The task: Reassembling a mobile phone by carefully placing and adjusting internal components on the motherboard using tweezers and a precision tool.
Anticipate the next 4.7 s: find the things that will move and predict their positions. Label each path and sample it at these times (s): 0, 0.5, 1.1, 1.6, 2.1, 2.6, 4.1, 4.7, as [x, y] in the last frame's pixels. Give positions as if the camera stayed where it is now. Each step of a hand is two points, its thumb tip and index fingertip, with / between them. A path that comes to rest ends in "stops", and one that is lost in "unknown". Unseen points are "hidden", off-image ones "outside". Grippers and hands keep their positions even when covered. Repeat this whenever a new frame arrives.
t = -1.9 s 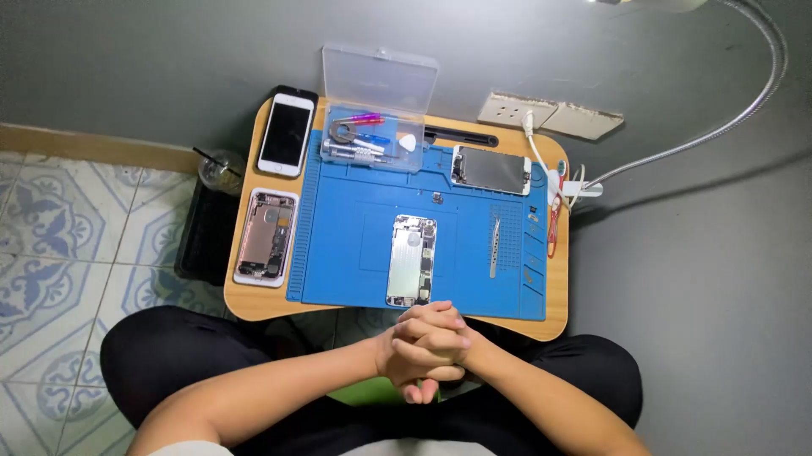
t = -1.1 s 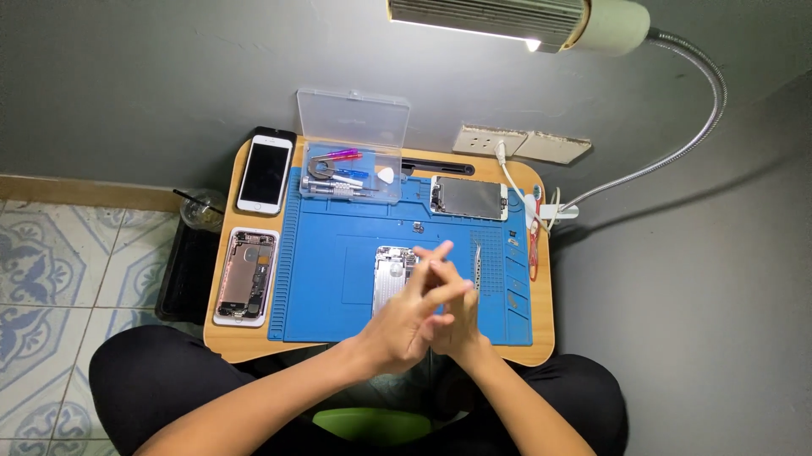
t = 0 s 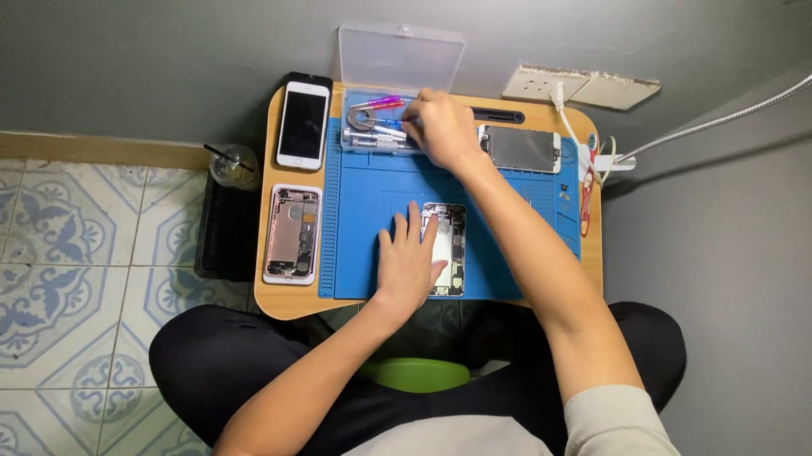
blue precision screwdriver: [391, 124] [491, 150] [490, 198] [487, 207] [452, 202] [449, 202] stops
right hand: [409, 126]/[409, 122] [479, 151]/[478, 150] [481, 204]/[482, 193] [479, 208]/[483, 193] [444, 204]/[457, 190] [441, 204]/[453, 191] [446, 206]/[442, 195] [441, 205]/[440, 196]

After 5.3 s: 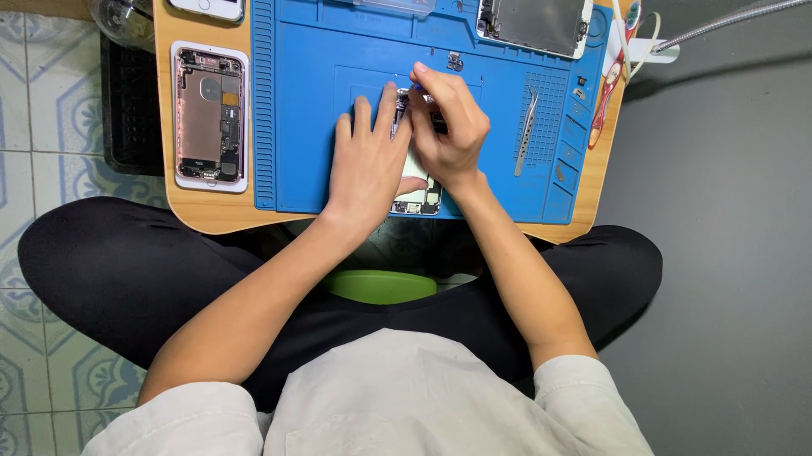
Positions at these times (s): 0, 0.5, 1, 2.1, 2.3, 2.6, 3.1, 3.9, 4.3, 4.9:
blue precision screwdriver: [415, 80] [436, 99] [436, 98] [476, 75] [472, 89] [478, 88] [476, 90] outside outside outside
left hand: [423, 183]/[405, 105] [422, 185]/[409, 105] [423, 183]/[410, 104] [414, 145]/[403, 99] [421, 119]/[421, 110] [431, 126]/[429, 117] [426, 117]/[427, 121] [440, 128]/[434, 132] [445, 133]/[436, 137] [432, 115]/[433, 115]
right hand: [416, 90]/[415, 70] [427, 87]/[432, 65] [421, 87]/[424, 66] [472, 80]/[495, 53] [477, 88]/[500, 59] [479, 88]/[502, 60] [493, 83]/[511, 74] outside outside [527, 120]/[537, 122]

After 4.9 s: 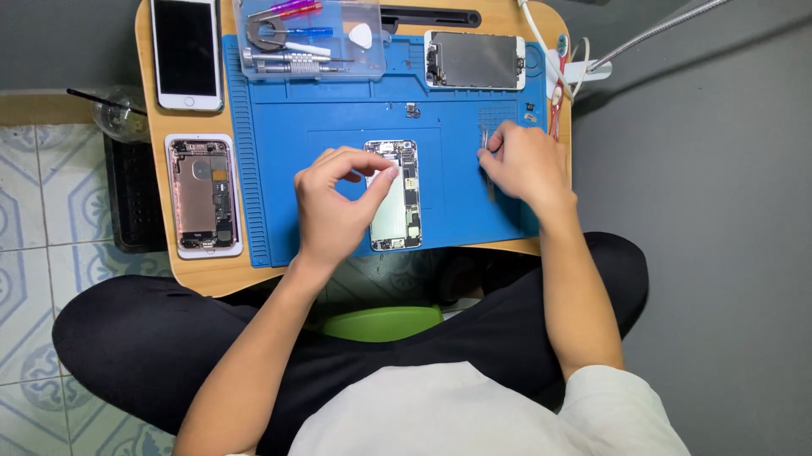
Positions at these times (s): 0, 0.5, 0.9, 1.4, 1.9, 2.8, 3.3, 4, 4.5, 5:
curved metal tweezers: [487, 162] [479, 155] [494, 146] [475, 174] [460, 187] [455, 191] [453, 187] [432, 153] [372, 137] [366, 140]
left hand: [392, 169]/[392, 169] [389, 170]/[387, 167] [401, 174]/[397, 177] [402, 178]/[398, 180] [395, 173]/[392, 177] [393, 173]/[392, 175] [396, 173]/[394, 172] [385, 198]/[367, 157] [376, 211]/[355, 172] [376, 211]/[356, 173]
right hand: [486, 153]/[496, 154] [482, 135]/[460, 131] [460, 156]/[454, 154] [438, 176]/[435, 172] [424, 181]/[420, 182] [416, 180]/[412, 184] [417, 176]/[413, 181] [410, 140]/[406, 140] [372, 129]/[368, 131] [365, 131]/[362, 133]

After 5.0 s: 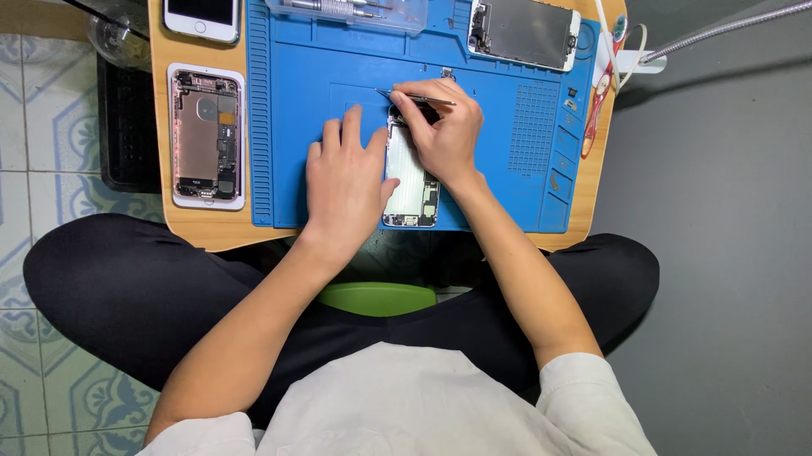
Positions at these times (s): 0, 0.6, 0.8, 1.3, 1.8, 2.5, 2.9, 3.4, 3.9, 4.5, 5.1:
curved metal tweezers: [419, 99] [420, 99] [419, 100] [444, 133] [438, 140] [440, 89] [428, 81] [431, 86] [420, 100] [430, 96] [424, 107]
small silver metal bracket: hidden hidden hidden [406, 124] [407, 122] [400, 90] [385, 88] stops
right hand: [399, 91]/[394, 93] [400, 92]/[396, 95] [399, 93]/[395, 95] [425, 124]/[423, 123] [419, 130]/[416, 129] [420, 85]/[412, 93] [408, 79]/[404, 95] [411, 82]/[406, 93] [401, 92]/[400, 98] [411, 88]/[406, 92] [402, 93]/[395, 92]

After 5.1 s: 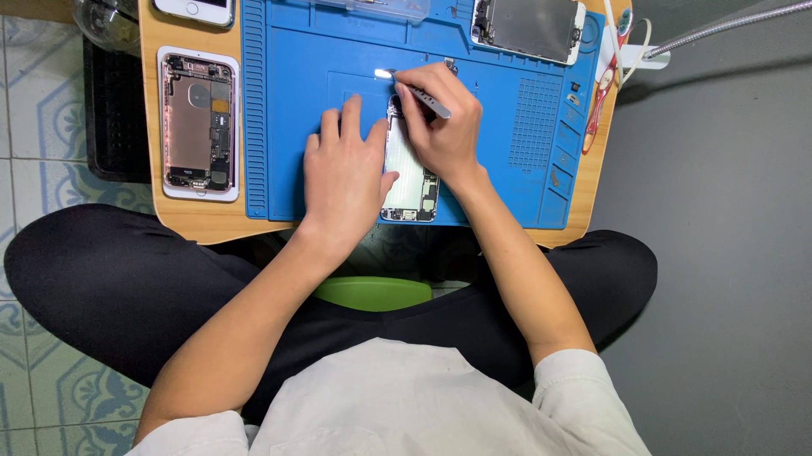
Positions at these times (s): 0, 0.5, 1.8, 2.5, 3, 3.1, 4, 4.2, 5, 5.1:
curved metal tweezers: [424, 98] [426, 96] [423, 97] [439, 82] [437, 75] [436, 74] [438, 69] [437, 77] [431, 86] [432, 87]
right hand: [401, 83]/[395, 81] [406, 83]/[399, 82] [402, 87]/[395, 88] [416, 80]/[413, 82] [413, 77]/[410, 87] [412, 76]/[414, 92] [411, 73]/[412, 90] [414, 80]/[409, 81] [406, 83]/[402, 85] [406, 82]/[402, 85]

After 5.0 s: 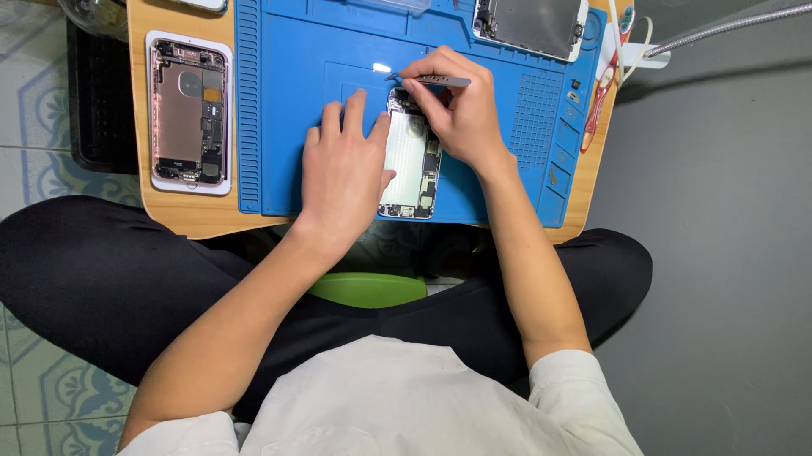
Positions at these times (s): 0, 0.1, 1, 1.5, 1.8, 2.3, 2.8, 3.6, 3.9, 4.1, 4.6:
curved metal tweezers: [431, 80] [432, 80] [434, 73] [434, 80] [442, 75] [439, 73] [436, 72] [514, 80] [538, 105] [535, 123] [541, 89]
left hand: [390, 173]/[382, 115] [390, 173]/[381, 115] [390, 174]/[382, 115] [390, 173]/[380, 116] [390, 173]/[381, 116] [390, 174]/[381, 115] [389, 173]/[381, 115] [391, 172]/[383, 113] [408, 165]/[397, 105] [413, 164]/[405, 103] [413, 170]/[398, 106]
right hand: [406, 75]/[402, 78] [406, 75]/[401, 77] [410, 74]/[406, 79] [409, 78]/[405, 80] [416, 75]/[410, 81] [414, 71]/[409, 77] [412, 69]/[408, 75] [489, 80]/[503, 44] [543, 98]/[538, 92] [540, 110]/[545, 93] [541, 88]/[544, 75]

